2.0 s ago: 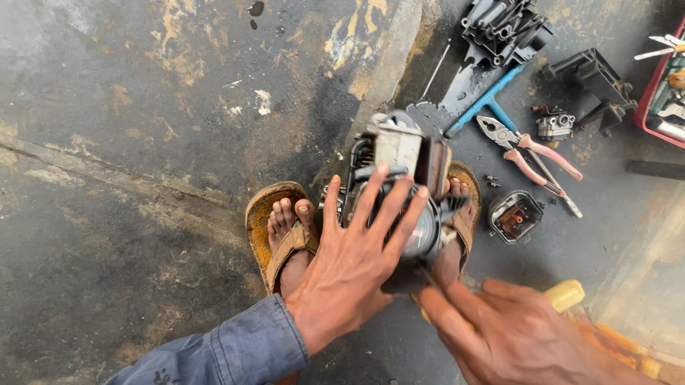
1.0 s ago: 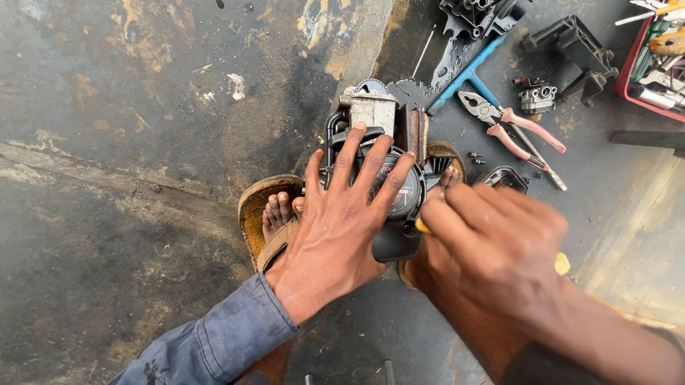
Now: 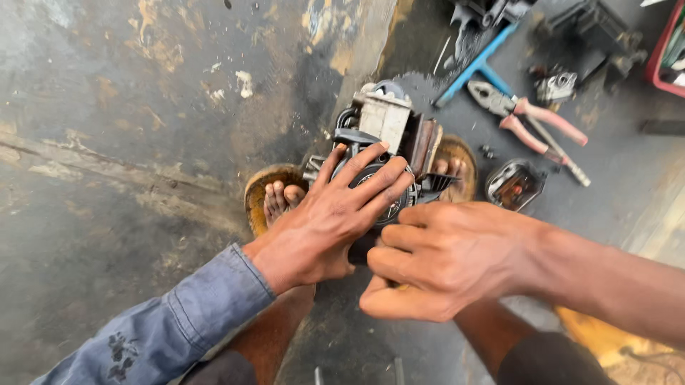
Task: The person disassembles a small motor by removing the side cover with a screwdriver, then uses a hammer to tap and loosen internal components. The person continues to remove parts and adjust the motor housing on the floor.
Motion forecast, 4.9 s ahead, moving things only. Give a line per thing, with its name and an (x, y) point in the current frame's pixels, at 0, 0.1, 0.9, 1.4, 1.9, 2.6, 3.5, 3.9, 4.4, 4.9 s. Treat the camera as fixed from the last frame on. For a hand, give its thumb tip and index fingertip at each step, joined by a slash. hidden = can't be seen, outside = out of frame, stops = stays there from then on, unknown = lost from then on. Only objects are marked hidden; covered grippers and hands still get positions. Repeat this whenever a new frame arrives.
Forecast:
small engine with black recoil starter cover: (380, 171) (377, 168) (359, 146) (351, 143) (350, 143) (348, 139) (342, 134) (341, 137) (336, 134) (336, 133)
yellow T-handle screwdriver: (390, 280) (392, 272) (415, 208) (415, 229) (407, 216) (401, 230) (405, 215) (406, 207) (411, 197) (421, 197)
left hand: (360, 282)/(415, 162) (346, 274)/(406, 169) (395, 248)/(414, 213) (383, 230)/(408, 214) (391, 226)/(405, 212) (378, 231)/(399, 209) (382, 224)/(400, 205) (383, 226)/(400, 210) (369, 213)/(392, 189) (382, 220)/(399, 199)
right hand: (397, 262)/(405, 268) (378, 262)/(399, 263) (413, 267)/(373, 236) (491, 237)/(463, 198) (393, 249)/(422, 195) (395, 275)/(413, 218) (386, 279)/(399, 228) (397, 246)/(409, 188) (412, 240)/(453, 210) (407, 301)/(426, 246)

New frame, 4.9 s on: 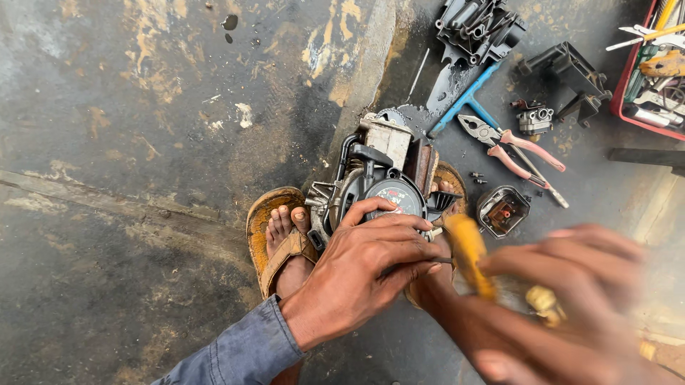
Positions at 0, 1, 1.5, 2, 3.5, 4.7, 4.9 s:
small engine with black recoil starter cover: (378, 190) (382, 191) (381, 189) (385, 190) (388, 189) (421, 197) (421, 197)
yellow T-handle screwdriver: (468, 256) (460, 261) (461, 253) (470, 262) (473, 234) (561, 219) (555, 228)
left hand: (427, 274)/(442, 254) (422, 276)/(440, 255) (424, 274)/(438, 253) (422, 272)/(441, 251) (427, 282)/(420, 239) (505, 287)/(493, 260) (542, 283)/(532, 236)
right hand: (473, 362)/(479, 304) (473, 293)/(488, 234) (484, 352)/(473, 295) (494, 304)/(501, 243) (440, 287)/(438, 233) (541, 267)/(512, 240) (533, 262)/(515, 252)

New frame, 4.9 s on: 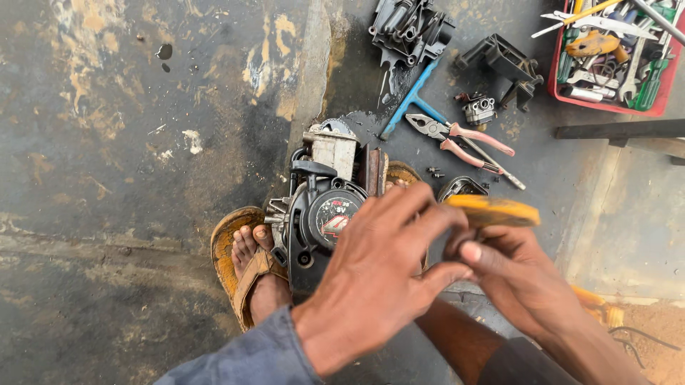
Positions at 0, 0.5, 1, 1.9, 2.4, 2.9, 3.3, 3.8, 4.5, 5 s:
small engine with black recoil starter cover: (330, 209) (330, 209) (331, 208) (299, 217) (299, 213) (300, 214) (305, 212) (308, 216) (308, 234) (306, 223)
yellow T-handle screwdriver: (490, 213) (530, 190) (441, 239) (335, 257) (332, 252) (348, 238) (329, 256) (317, 249) (292, 305) (269, 354)
left hand: (465, 271)/(452, 227) (350, 308)/(325, 190) (347, 305)/(316, 184) (341, 307)/(301, 193) (339, 299)/(286, 187) (338, 300)/(287, 188) (336, 298)/(286, 189) (333, 304)/(283, 199) (321, 305)/(279, 212) (310, 303)/(277, 214)
right hand: (474, 248)/(460, 241) (494, 202)/(502, 184) (465, 251)/(422, 211) (325, 271)/(322, 247) (320, 271)/(314, 254) (333, 243)/(334, 221) (309, 259)/(330, 233) (311, 265)/(320, 235) (308, 335)/(285, 307) (255, 331)/(249, 348)

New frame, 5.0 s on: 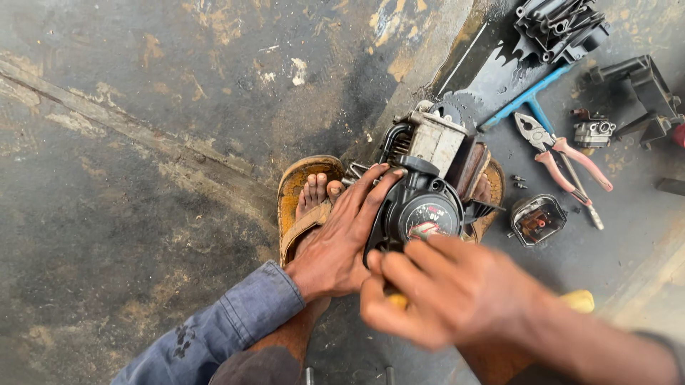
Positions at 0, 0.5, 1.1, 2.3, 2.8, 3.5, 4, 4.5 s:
small engine with black recoil starter cover: (426, 187) (425, 192) (405, 197) (397, 200) (398, 198) (414, 204) stops
yellow T-handle screwdriver: (394, 297) (405, 314) (380, 317) (325, 357) (343, 338) (368, 312) (381, 306) (391, 307)
left hand: (394, 265)/(393, 170) (410, 293)/(390, 171) (373, 306)/(348, 181) (353, 323)/(326, 198) (358, 321)/(328, 195) (347, 289)/(366, 276) (354, 284)/(380, 277) (357, 284)/(383, 271)
right hand: (378, 272)/(378, 285) (439, 326)/(423, 275) (382, 325)/(388, 306) (341, 356)/(349, 331) (356, 333)/(355, 325) (560, 161)/(567, 108) (558, 160)/(586, 133) (478, 335)/(507, 318)

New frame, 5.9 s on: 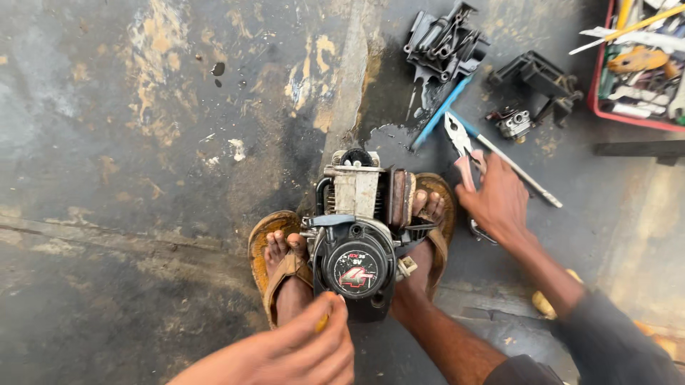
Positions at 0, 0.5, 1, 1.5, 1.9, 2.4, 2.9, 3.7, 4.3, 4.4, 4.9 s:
small engine with black recoil starter cover: (359, 237) (359, 237) (367, 243) (368, 243) (366, 241) (374, 243) (379, 252) (381, 235) (369, 224) (365, 224) (353, 223)
yellow T-handle screwdriver: (322, 320) (336, 307) (351, 329) (361, 331) hidden hidden hidden (380, 315) (335, 326) (331, 331) (314, 304)
left hand: (313, 348)/(335, 336) (327, 372)/(329, 356) outside/(341, 380) (367, 379)/(357, 380) (381, 361)/(348, 369) (405, 347)/(355, 368) (408, 350)/(363, 376) (415, 303)/(362, 292) outside/(367, 313) (335, 382)/(327, 328) (318, 359)/(326, 292)
right hand: (458, 183)/(481, 159) (382, 295)/(372, 212) (367, 321)/(364, 251) (368, 319)/(367, 247) (363, 314)/(367, 244) (373, 321)/(377, 251) (383, 331)/(385, 258) (380, 292)/(386, 227) (354, 282)/(369, 215) (352, 283)/(363, 213) (339, 279)/(349, 211)

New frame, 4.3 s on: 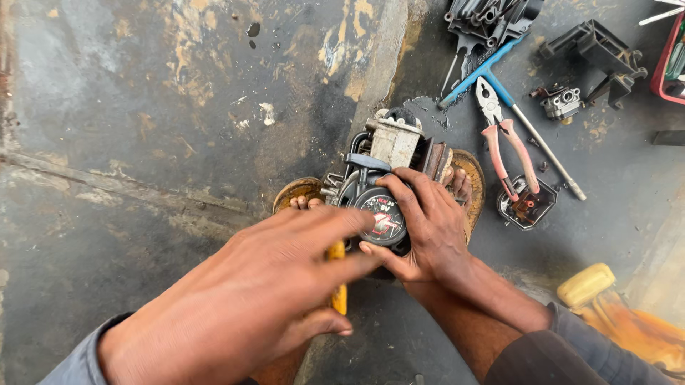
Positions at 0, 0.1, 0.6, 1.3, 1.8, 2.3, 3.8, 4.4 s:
small engine with black recoil starter cover: (385, 190) (380, 190) (366, 187) (360, 187) (352, 183) stops
yellow T-handle screwdriver: (338, 276) (335, 285) (320, 254) (299, 258) (293, 252) (306, 260) (318, 258) (329, 254)
left hand: (349, 348)/(371, 266) (336, 333)/(332, 281) (319, 306)/(333, 244) (314, 303)/(304, 252) (300, 262)/(306, 234) (303, 259)/(322, 230) (303, 261)/(314, 244) (309, 258)/(319, 241)
right hand: (365, 245)/(385, 178) (363, 246)/(380, 176) (349, 240)/(365, 173) (343, 239)/(359, 172) (391, 208)/(404, 162) (382, 264)/(384, 229) (328, 314)/(335, 272) (323, 285)/(352, 224)

